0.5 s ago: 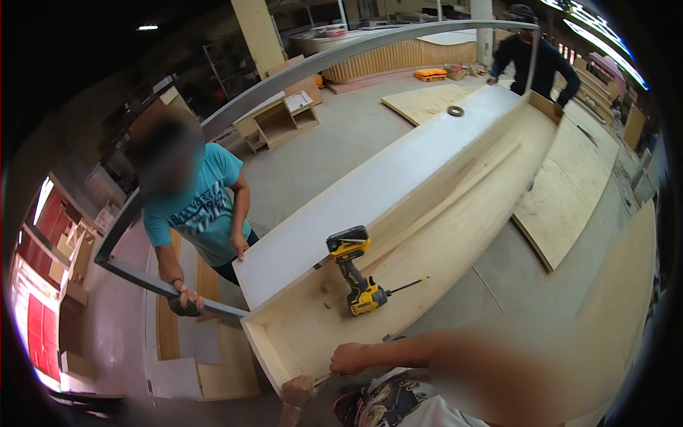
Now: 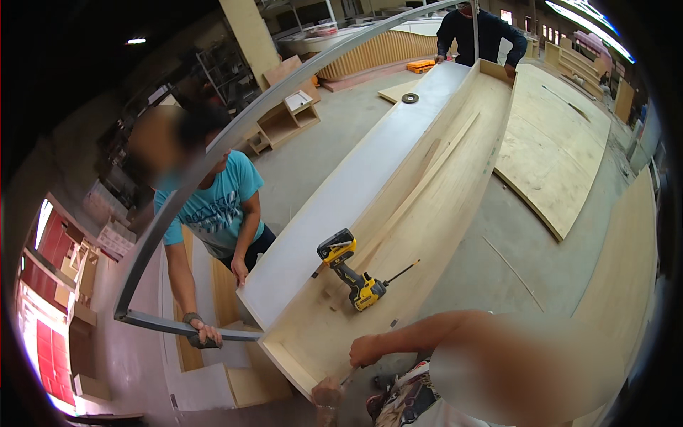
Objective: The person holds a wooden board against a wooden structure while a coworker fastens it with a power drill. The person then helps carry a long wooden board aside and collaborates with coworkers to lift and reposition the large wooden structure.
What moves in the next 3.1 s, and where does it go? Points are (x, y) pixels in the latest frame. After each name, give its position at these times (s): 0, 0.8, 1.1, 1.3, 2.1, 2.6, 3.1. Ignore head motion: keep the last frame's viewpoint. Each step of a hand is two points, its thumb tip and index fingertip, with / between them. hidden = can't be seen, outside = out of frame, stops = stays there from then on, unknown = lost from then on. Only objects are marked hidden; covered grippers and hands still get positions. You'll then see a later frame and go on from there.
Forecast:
large wooden cabinet with metal frame: (390, 208) (376, 212) (367, 220) (365, 223) (367, 223) (358, 230) (373, 222)
left hand: (349, 382)/(336, 386) (381, 362)/(369, 368) (394, 359)/(382, 368) (399, 357)/(387, 364) (418, 344)/(408, 354) (422, 339)/(415, 349) (421, 343)/(412, 354)
right hand: (364, 367)/(362, 361) (390, 345)/(386, 339) (398, 341)/(395, 335) (401, 338)/(399, 333) (414, 324)/(411, 321) (417, 321)/(412, 316) (420, 324)/(413, 320)

